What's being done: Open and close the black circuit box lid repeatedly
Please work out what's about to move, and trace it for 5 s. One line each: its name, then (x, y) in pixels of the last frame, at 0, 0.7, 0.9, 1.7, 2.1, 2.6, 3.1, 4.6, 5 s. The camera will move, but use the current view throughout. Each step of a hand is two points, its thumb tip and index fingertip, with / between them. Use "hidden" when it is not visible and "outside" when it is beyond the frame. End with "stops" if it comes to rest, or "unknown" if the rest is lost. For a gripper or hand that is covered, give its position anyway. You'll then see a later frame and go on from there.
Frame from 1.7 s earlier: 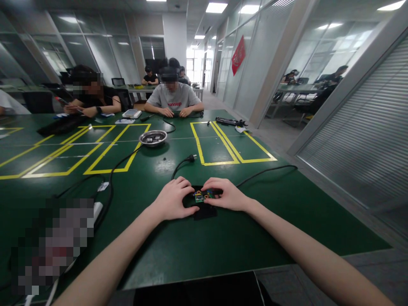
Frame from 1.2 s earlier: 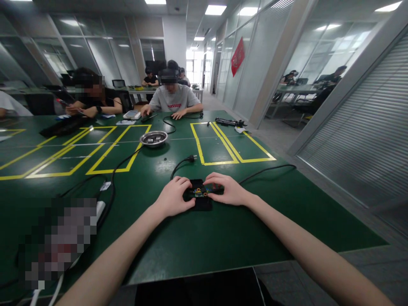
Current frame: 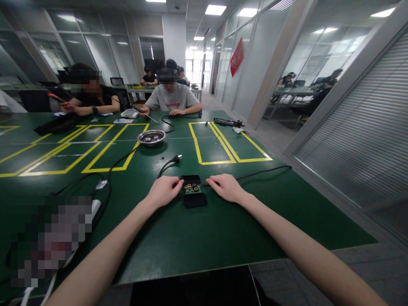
green circuit board with black power cord: (193, 189) (196, 199) stops
black circuit box lid: (191, 179) (191, 179) (191, 179) (191, 179) (191, 179) (191, 179) (191, 179) (194, 189) (195, 191)
left hand: (182, 181)/(174, 192) (187, 188)/(174, 199) (185, 188)/(173, 199) (185, 191)/(176, 203) (185, 186)/(178, 199) (185, 182)/(180, 193) (186, 183)/(179, 192) (182, 194)/(185, 186) (179, 191)/(185, 190)
right hand: (205, 181)/(213, 190) (207, 188)/(219, 196) (205, 190)/(214, 198) (205, 193)/(205, 199) (205, 195)/(206, 200) (204, 192)/(204, 198) (202, 189)/(201, 190) (201, 193)/(197, 184) (201, 188)/(199, 189)

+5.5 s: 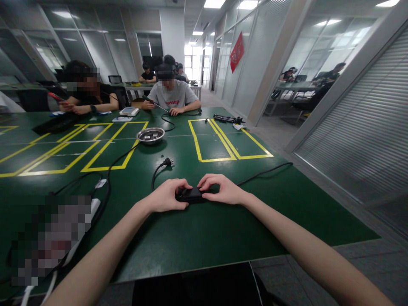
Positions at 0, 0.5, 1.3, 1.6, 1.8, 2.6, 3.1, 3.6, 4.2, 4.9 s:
black circuit box lid: (192, 195) (194, 191) (194, 191) (194, 191) (195, 192) (197, 188) (195, 189) (236, 151) (253, 153) (256, 155)
black circuit box base: (193, 201) (194, 197) (194, 195) (194, 196) (195, 196) (197, 192) (196, 193) (235, 154) (253, 157) (255, 158)
left hand: (186, 206)/(191, 193) (191, 199)/(195, 188) (194, 197)/(194, 190) (196, 195)/(195, 187) (195, 188)/(194, 195) (194, 191)/(191, 191) (195, 194)/(193, 191) (190, 190)/(196, 181) (191, 191)/(197, 184) (193, 194)/(197, 191)
right hand: (202, 197)/(204, 196) (201, 197)/(194, 189) (197, 197)/(193, 189) (199, 196)/(195, 191) (199, 197)/(197, 196) (198, 194)/(197, 189) (197, 206)/(187, 187) (233, 155)/(233, 146) (249, 157)/(254, 150) (251, 159)/(256, 151)

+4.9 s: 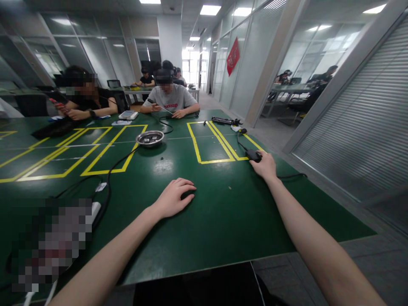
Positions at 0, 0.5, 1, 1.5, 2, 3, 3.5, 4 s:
green circuit board with black power cord: hidden hidden (253, 159) (253, 159) (256, 156) (259, 156) (257, 158) (206, 188)
black circuit box lid: (254, 156) (252, 153) (256, 153) (259, 155) (191, 181) stops
black circuit box base: (253, 159) (251, 160) (251, 160) (251, 160) (251, 160) (251, 160) (248, 159) (203, 196)
right hand: (249, 160)/(254, 152) (254, 156)/(259, 154) (257, 153)/(260, 156) (263, 157)/(262, 160) (253, 160)/(258, 160) (252, 159)/(259, 153) (250, 161)/(254, 158) (206, 196)/(201, 187)

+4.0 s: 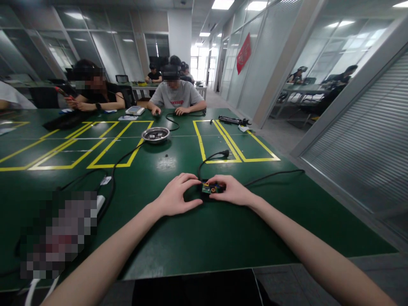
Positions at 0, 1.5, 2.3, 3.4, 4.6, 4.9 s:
green circuit board with black power cord: (210, 188) (199, 197) (196, 192) (196, 192) (195, 189) (194, 188)
black circuit box base: (208, 197) (197, 202) stops
left hand: (201, 201)/(202, 187) (196, 201)/(194, 197) (191, 195)/(189, 192) (190, 197)/(189, 190) (184, 190)/(186, 187) (183, 179)/(175, 189)
right hand: (210, 197)/(205, 187) (202, 208)/(200, 192) (203, 201)/(199, 188) (206, 202)/(205, 199) (203, 194)/(205, 192) (207, 188)/(209, 188)

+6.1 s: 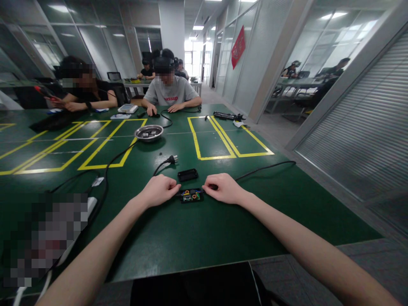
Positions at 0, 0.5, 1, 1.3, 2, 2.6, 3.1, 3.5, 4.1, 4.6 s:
black circuit box lid: (188, 175) (188, 175) (188, 175) (188, 175) (188, 175) (190, 182) (189, 184) (189, 185) (190, 187) (190, 194)
left hand: (180, 186)/(168, 197) (182, 188)/(172, 199) (181, 185)/(175, 193) (181, 186)/(176, 194) (180, 182)/(182, 176) (180, 186)/(185, 173) (179, 189)/(181, 182) (183, 182)/(182, 183) (183, 189)/(182, 187) (185, 201)/(185, 190)
right hand: (203, 187)/(209, 193) (203, 186)/(198, 189) (202, 184)/(196, 184) (203, 184)/(197, 182) (203, 182)/(197, 176) (200, 184)/(194, 177) (199, 184)/(191, 178) (200, 185)/(192, 179) (200, 185)/(195, 186) (202, 197)/(198, 194)

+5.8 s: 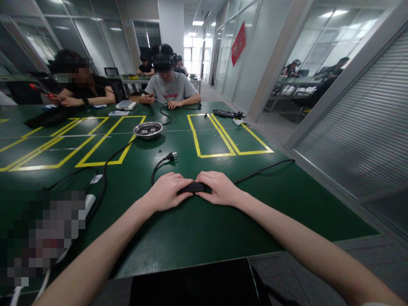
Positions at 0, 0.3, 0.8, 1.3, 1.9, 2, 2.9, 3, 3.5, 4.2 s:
black circuit box lid: (194, 187) (193, 187) (192, 186) (193, 180) (194, 183) (194, 182) (248, 149) (246, 150) (250, 148) (255, 148)
black circuit box base: (194, 191) (193, 191) (192, 192) (193, 185) (194, 187) (194, 186) (247, 153) (246, 153) (249, 152) (253, 152)
left hand: (190, 194)/(193, 186) (190, 193)/(191, 183) (189, 181)/(184, 191) (192, 187)/(186, 181) (191, 190)/(190, 181) (191, 189)/(189, 183) (189, 189)/(193, 183) (189, 190)/(193, 183) (189, 191)/(193, 186) (190, 191)/(192, 187)
right hand: (196, 193)/(195, 188) (193, 192)/(193, 186) (198, 191)/(194, 192) (196, 192)/(191, 177) (196, 190)/(192, 181) (196, 192)/(190, 179) (244, 151)/(247, 143) (243, 153)/(246, 145) (246, 152)/(249, 145) (253, 149)/(256, 145)

